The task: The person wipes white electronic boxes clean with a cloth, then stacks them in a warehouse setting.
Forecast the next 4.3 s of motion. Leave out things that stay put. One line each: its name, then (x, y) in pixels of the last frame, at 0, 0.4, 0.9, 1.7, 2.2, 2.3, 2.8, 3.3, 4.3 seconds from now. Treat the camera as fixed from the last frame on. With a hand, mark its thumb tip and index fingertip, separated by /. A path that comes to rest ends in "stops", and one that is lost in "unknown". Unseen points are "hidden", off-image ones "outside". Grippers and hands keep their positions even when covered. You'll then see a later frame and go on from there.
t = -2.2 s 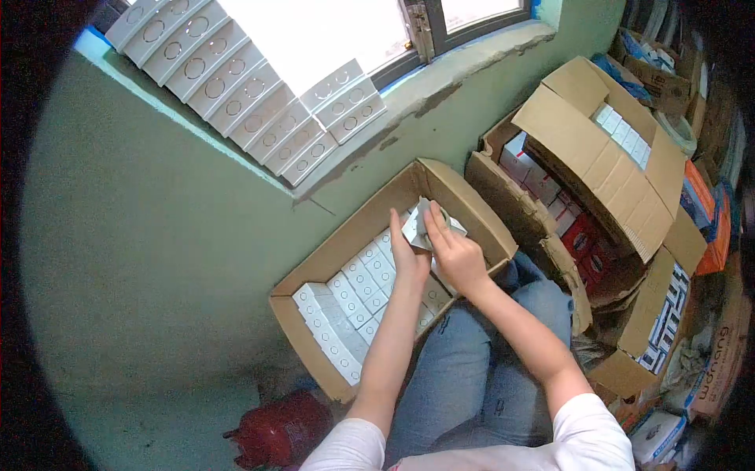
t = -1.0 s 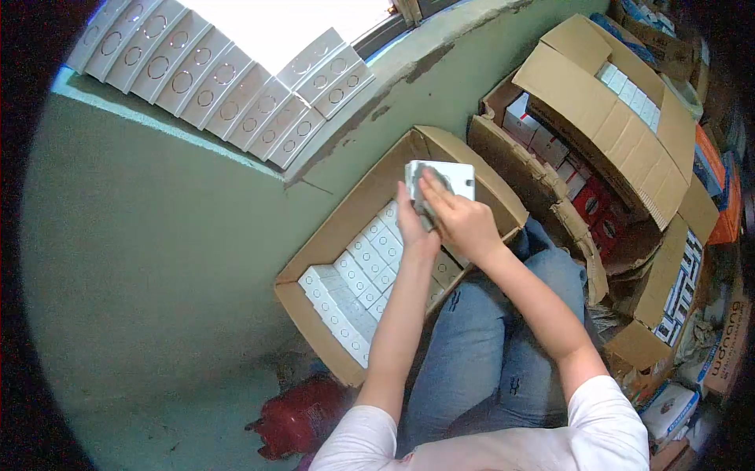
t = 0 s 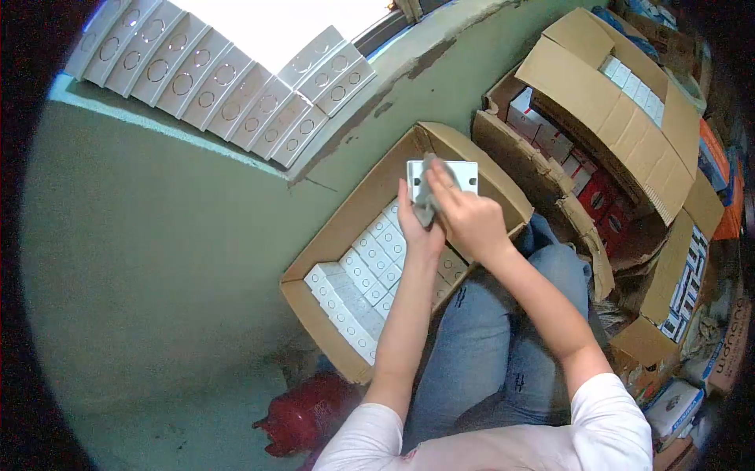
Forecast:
white plastic electrical box: (444, 181) (451, 184) (432, 181) (463, 200) (309, 2) (306, 15) (301, 30) stops
green cleaning cloth: (428, 193) (435, 188) (455, 192) (490, 197) (503, 182) (503, 180) (502, 181) (504, 180) (479, 201)
left hand: (399, 184)/(422, 168) (405, 181)/(427, 167) (397, 178)/(418, 165) (449, 239)/(450, 196) (288, 39)/(299, 15) (286, 47)/(297, 25) (283, 59)/(283, 56) (478, 54)/(483, 3) unknown
right hand: (446, 208)/(434, 174) (442, 211)/(438, 170) (467, 216)/(470, 167) (486, 176)/(470, 190) (504, 166)/(493, 165) (502, 165)/(491, 167) (503, 166)/(490, 169) (501, 165)/(489, 172) (486, 209)/(474, 183)

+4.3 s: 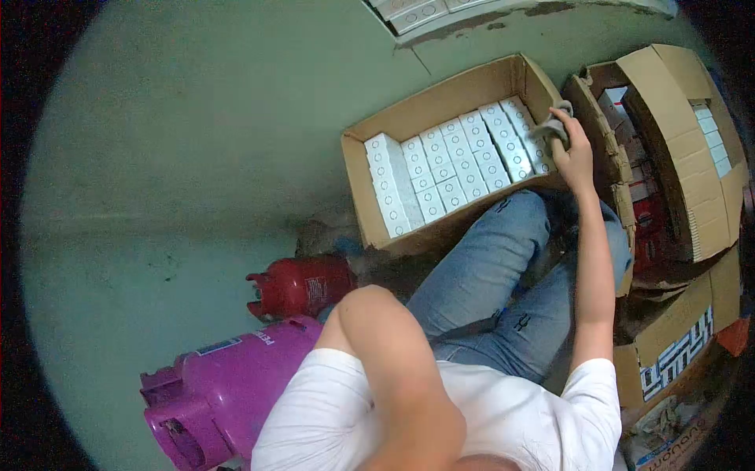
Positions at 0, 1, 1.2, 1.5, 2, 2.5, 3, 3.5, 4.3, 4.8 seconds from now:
green cleaning cloth: (552, 128) (543, 125) (540, 134) (546, 159) (544, 129) (592, 89) (566, 86) (553, 88) (581, 81) (581, 94)
white plastic electrical box: (398, 210) (405, 207) (405, 210) (408, 212) (470, 123) (579, 78) (563, 83) stops
right hand: (556, 138)/(553, 111) (557, 136)/(549, 120) (540, 142)/(550, 137) (551, 167)/(551, 141) (553, 145)/(547, 112) (594, 101)/(599, 83) (566, 100)/(565, 74) (558, 100)/(554, 79) (578, 82)/(578, 70) (579, 99)/(577, 87)

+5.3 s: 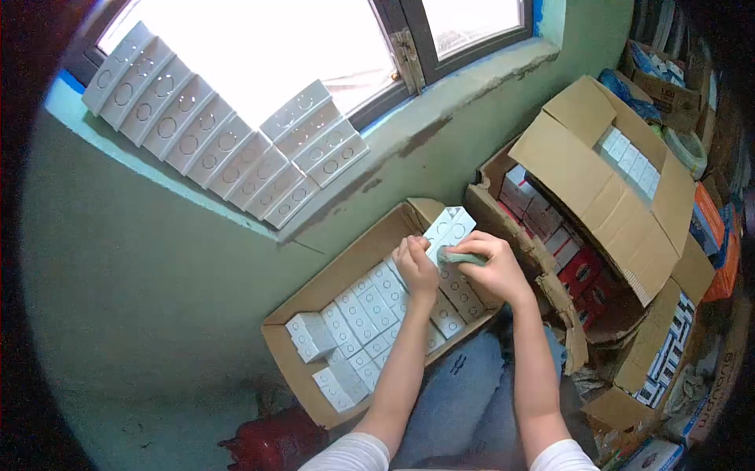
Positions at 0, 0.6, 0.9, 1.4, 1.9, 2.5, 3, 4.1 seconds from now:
green cleaning cloth: (458, 256) (471, 228) (459, 243) (481, 225) (446, 244) (446, 254) (489, 220) (442, 233)
white plastic electrical box: (448, 234) (441, 231) (445, 231) (447, 236) (445, 227) (442, 223) (452, 225) (431, 229)
left hand: (412, 239)/(426, 245) (402, 232)/(422, 235) (409, 235)/(427, 240) (414, 237)/(428, 243) (408, 237)/(425, 237) (402, 233)/(431, 237) (449, 237)/(446, 223) (417, 238)/(428, 234)
right hand: (461, 267)/(456, 254) (470, 233)/(471, 218) (459, 252)/(456, 234) (477, 235)/(481, 213) (443, 254)/(445, 232) (447, 268)/(440, 247) (484, 224)/(489, 207) (455, 253)/(445, 229)

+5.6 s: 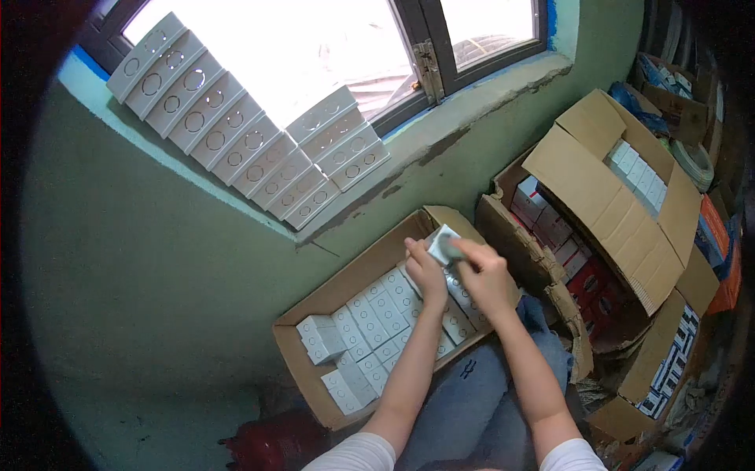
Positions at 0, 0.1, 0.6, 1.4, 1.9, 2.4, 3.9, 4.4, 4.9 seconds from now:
green cleaning cloth: (451, 248) (467, 237) (465, 235) (490, 226) (487, 237) (468, 231) (438, 259) (486, 235) (487, 234)
white plastic electrical box: (442, 245) (445, 245) (444, 243) (463, 239) (473, 229) (454, 236) (457, 235) (455, 239) (439, 222)
left hand: (406, 240)/(431, 255) (413, 243)/(435, 256) (411, 243)/(436, 255) (469, 250)/(468, 241) (459, 244)/(469, 241) (415, 234)/(448, 246) (411, 233)/(442, 254) (447, 238)/(454, 238) (432, 239)/(433, 223)
right hand: (461, 262)/(454, 242) (473, 249)/(471, 227) (468, 248)/(466, 224) (492, 226)/(487, 218) (485, 243)/(484, 226) (473, 243)/(468, 223) (453, 273)/(441, 251) (484, 240)/(486, 222) (483, 244)/(488, 220)

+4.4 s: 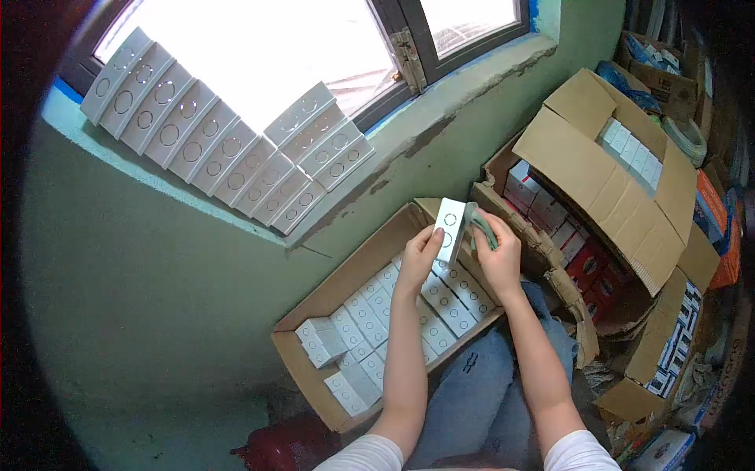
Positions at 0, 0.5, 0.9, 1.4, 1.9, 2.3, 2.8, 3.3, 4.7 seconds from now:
green cleaning cloth: (480, 225) (481, 224) (428, 257) (475, 235) (474, 241) (473, 229) (468, 224) (428, 257) (466, 249)
white plastic electrical box: (448, 231) (430, 215) (438, 264) (445, 309) (443, 271) (451, 227) (444, 227) (430, 234) (460, 239)
left hand: (440, 231)/(447, 230) (424, 233)/(424, 216) (399, 228)/(419, 252) (429, 287)/(421, 275) (457, 290)/(434, 260) (465, 239)/(451, 216) (463, 238)/(447, 216) (450, 234)/(416, 217) (442, 236)/(440, 212)
right hand: (478, 230)/(479, 212) (477, 235)/(481, 210) (439, 270)/(433, 249) (472, 240)/(475, 224) (473, 251)/(473, 228) (480, 248)/(475, 219) (475, 241)/(472, 213) (449, 276)/(435, 253) (472, 255)/(465, 232)

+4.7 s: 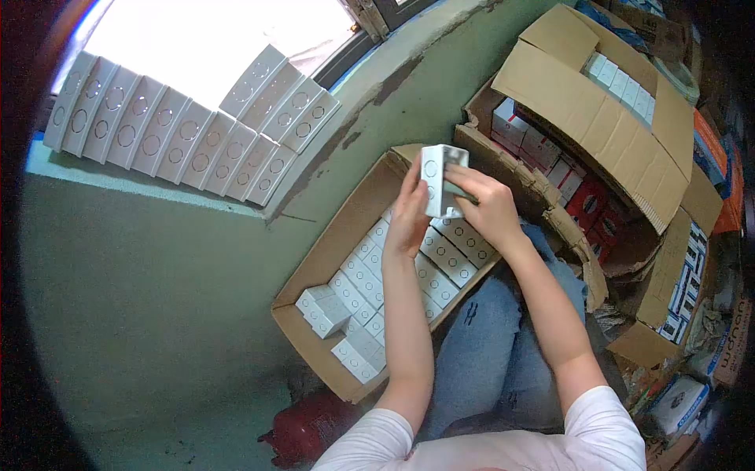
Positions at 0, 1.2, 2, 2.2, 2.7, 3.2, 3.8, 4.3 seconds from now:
green cleaning cloth: (452, 192) (444, 201) (453, 195) (458, 191) (482, 173) (464, 179) (488, 167) (468, 170)
white plastic electrical box: (444, 181) (432, 178) (437, 177) (442, 176) (457, 179) (440, 171) (464, 177) (441, 169)
left hand: (424, 181)/(419, 156) (410, 174)/(416, 158) (415, 172)/(417, 157) (419, 171)/(425, 156) (438, 175)/(441, 158) (424, 170)/(423, 151) (455, 180)/(451, 156) (419, 173)/(429, 161)
right hand: (459, 197)/(448, 174) (447, 209)/(443, 191) (442, 206)/(452, 180) (443, 196)/(459, 178) (465, 170)/(486, 158) (455, 186)/(459, 166) (481, 168)/(481, 148) (461, 173)/(461, 158)

